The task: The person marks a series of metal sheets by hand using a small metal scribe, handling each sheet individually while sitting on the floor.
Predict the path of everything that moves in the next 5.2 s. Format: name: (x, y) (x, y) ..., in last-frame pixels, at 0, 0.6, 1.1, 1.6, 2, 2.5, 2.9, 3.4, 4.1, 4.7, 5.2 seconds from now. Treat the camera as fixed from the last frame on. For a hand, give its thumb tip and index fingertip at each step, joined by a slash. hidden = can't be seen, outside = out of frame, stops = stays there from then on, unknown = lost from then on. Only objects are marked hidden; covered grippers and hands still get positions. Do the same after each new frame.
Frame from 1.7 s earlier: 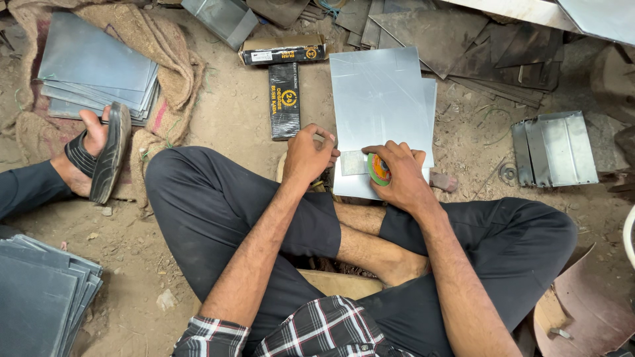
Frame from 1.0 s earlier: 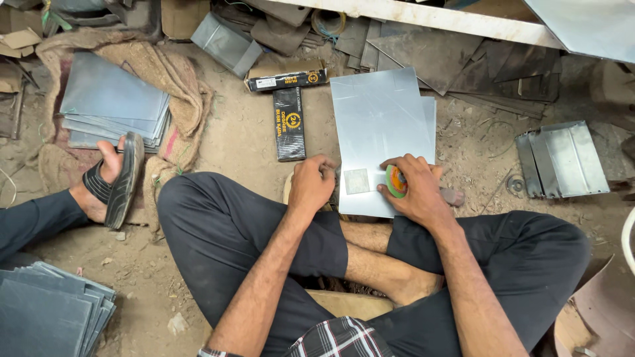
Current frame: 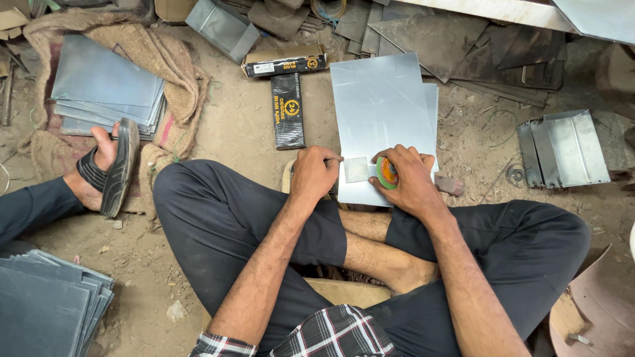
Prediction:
green and orange cutting disc: (386, 172) (389, 170) (430, 152) (386, 175) (375, 165) (375, 160) (375, 160) (373, 147) (375, 148) (374, 152) (371, 137)
small square metal template: (356, 170) (356, 170) (355, 166) (349, 166) (350, 162) stops
left hand: (333, 159)/(341, 157) (335, 160)/(342, 158) (344, 194)/(354, 171) (350, 190)/(354, 172) (351, 190)/(355, 168) (350, 199)/(356, 171) (350, 197)/(357, 171) (351, 191)/(355, 168) (353, 192)/(357, 170) (352, 193)/(357, 171) (351, 197)/(356, 170)
right hand: (370, 183)/(376, 162) (371, 182)/(378, 162) (435, 143)/(416, 138) (386, 174)/(385, 169) (374, 168)/(383, 158) (370, 164)/(378, 157) (371, 163)/(381, 155) (371, 156)/(383, 151) (371, 156)/(382, 151) (369, 156)/(379, 147) (369, 146)/(380, 139)

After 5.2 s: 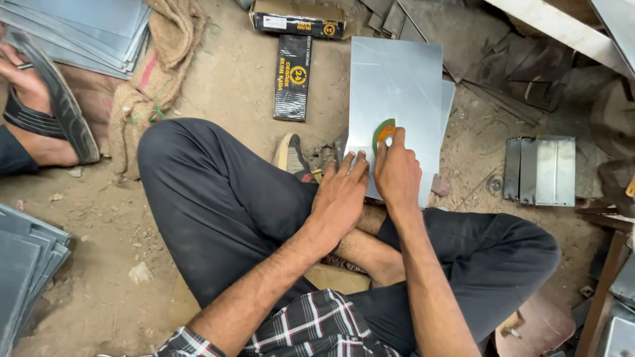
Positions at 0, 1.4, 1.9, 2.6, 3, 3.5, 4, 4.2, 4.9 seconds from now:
green and orange cutting disc: (385, 137) (387, 165) (367, 136) (361, 139) (362, 137) (345, 138) (362, 141) (350, 141) (475, 135)
left hand: (354, 197)/(363, 169) (358, 192)/(365, 167) (359, 195)/(359, 170) (354, 195)/(356, 166) (356, 196)/(358, 166) (362, 197)/(361, 169) (362, 199)/(363, 169) (368, 197)/(368, 174) (367, 196)/(367, 169)
right hand: (382, 147)/(394, 141) (384, 169)/(393, 162) (377, 138)/(375, 132) (369, 145)/(361, 136) (367, 144)/(360, 134) (356, 145)/(351, 136) (372, 150)/(366, 139) (362, 150)/(358, 140) (463, 141)/(473, 133)

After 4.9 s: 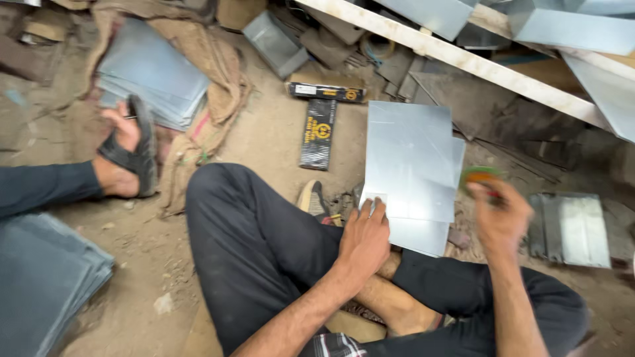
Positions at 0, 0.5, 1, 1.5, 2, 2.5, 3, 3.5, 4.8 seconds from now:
green and orange cutting disc: (478, 181) (478, 202) (478, 203) (479, 205) (494, 204) (500, 208) (486, 210) (485, 211) (509, 209)
small square metal template: (374, 201) (377, 210) (372, 198) (350, 173) (359, 172) (365, 156) (351, 176) (362, 175) (362, 175)
rectangular shiny metal sheet: (409, 161) (409, 161) (409, 159) (398, 155) (405, 154) (409, 188) (413, 187) (414, 188) (429, 181)
left hand: (378, 235)/(378, 211) (373, 206)/(362, 195) (366, 190)/(363, 189) (346, 168)/(344, 163) (358, 165)/(355, 157) (366, 149)/(365, 149) (350, 166)/(346, 168) (363, 164)/(359, 167) (359, 166)/(356, 171)
right hand: (467, 187)/(477, 180) (476, 205)/(490, 194) (476, 204)/(487, 194) (477, 208)/(486, 196) (492, 206)/(505, 195) (501, 207)/(502, 206) (487, 208)/(490, 208) (488, 208)/(477, 207) (513, 209)/(505, 200)

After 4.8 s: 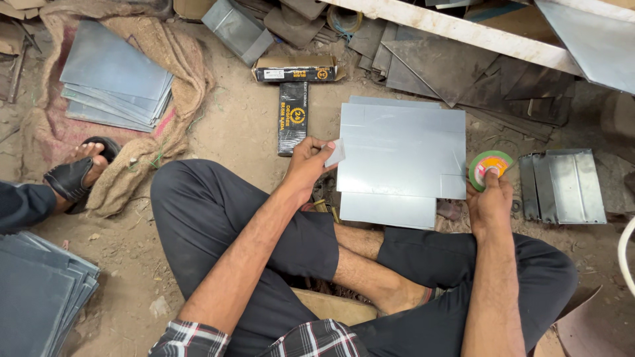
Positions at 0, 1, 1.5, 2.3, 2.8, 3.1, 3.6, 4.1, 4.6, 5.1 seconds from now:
small square metal template: (335, 153) (350, 168) (356, 170) (358, 174) (357, 175) (358, 175) (358, 177) (358, 176) (357, 176) (358, 170)
left hand: (332, 144)/(329, 149) (342, 168)/(339, 160) (349, 176)/(338, 169) (348, 173)/(344, 166) (351, 178)/(343, 167) (350, 178)/(343, 168) (351, 175)/(345, 166) (350, 171)/(345, 168) (346, 166)/(344, 167) (347, 200)/(361, 180)
right hand: (493, 170)/(486, 163) (497, 169)/(497, 164) (498, 169)/(498, 164) (495, 169)/(493, 164) (494, 169)/(491, 163) (494, 169)/(492, 164) (493, 171)/(498, 168) (493, 169)/(490, 163) (495, 169)/(497, 163) (491, 163)/(490, 164)

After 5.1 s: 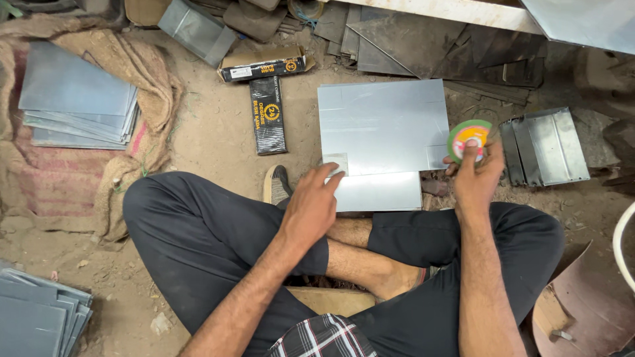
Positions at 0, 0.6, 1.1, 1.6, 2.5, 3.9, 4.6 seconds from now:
green and orange cutting disc: (469, 142) (364, 169) (349, 168) (348, 166) (351, 155) (349, 145) (347, 136)
right hand: (471, 140)/(471, 141) (364, 178)/(370, 154) (351, 175)/(355, 143) (349, 172)/(357, 140) (348, 162)/(358, 129) (348, 156)/(360, 119) (349, 156)/(359, 120)

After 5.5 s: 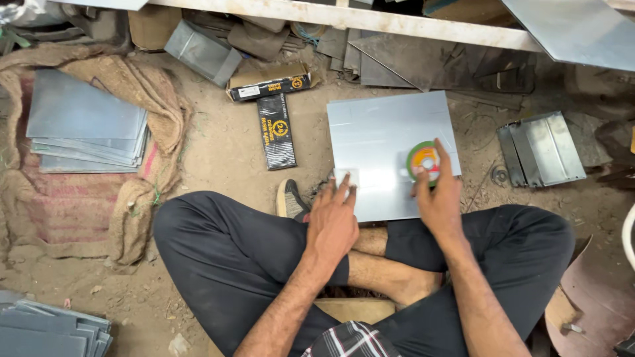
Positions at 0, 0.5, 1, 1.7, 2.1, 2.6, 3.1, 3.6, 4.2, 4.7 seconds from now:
green and orange cutting disc: (425, 163) (462, 161) (459, 162) (460, 162) (459, 162) (459, 162) (450, 158) (392, 167) (386, 169) (385, 169)
left hand: (348, 215)/(350, 188) (355, 199)/(353, 175) (362, 194)/(348, 171) (338, 193)/(332, 176) (336, 190)/(334, 179) (335, 189)/(336, 181) (335, 188)/(331, 172) stops
right hand: (420, 170)/(437, 142) (457, 164)/(470, 146) (454, 164)/(464, 146) (455, 164)/(466, 147) (456, 165)/(466, 147) (455, 165)/(466, 147) (445, 165)/(445, 161) (390, 176)/(394, 152) (384, 180)/(388, 154) (383, 180)/(388, 154)

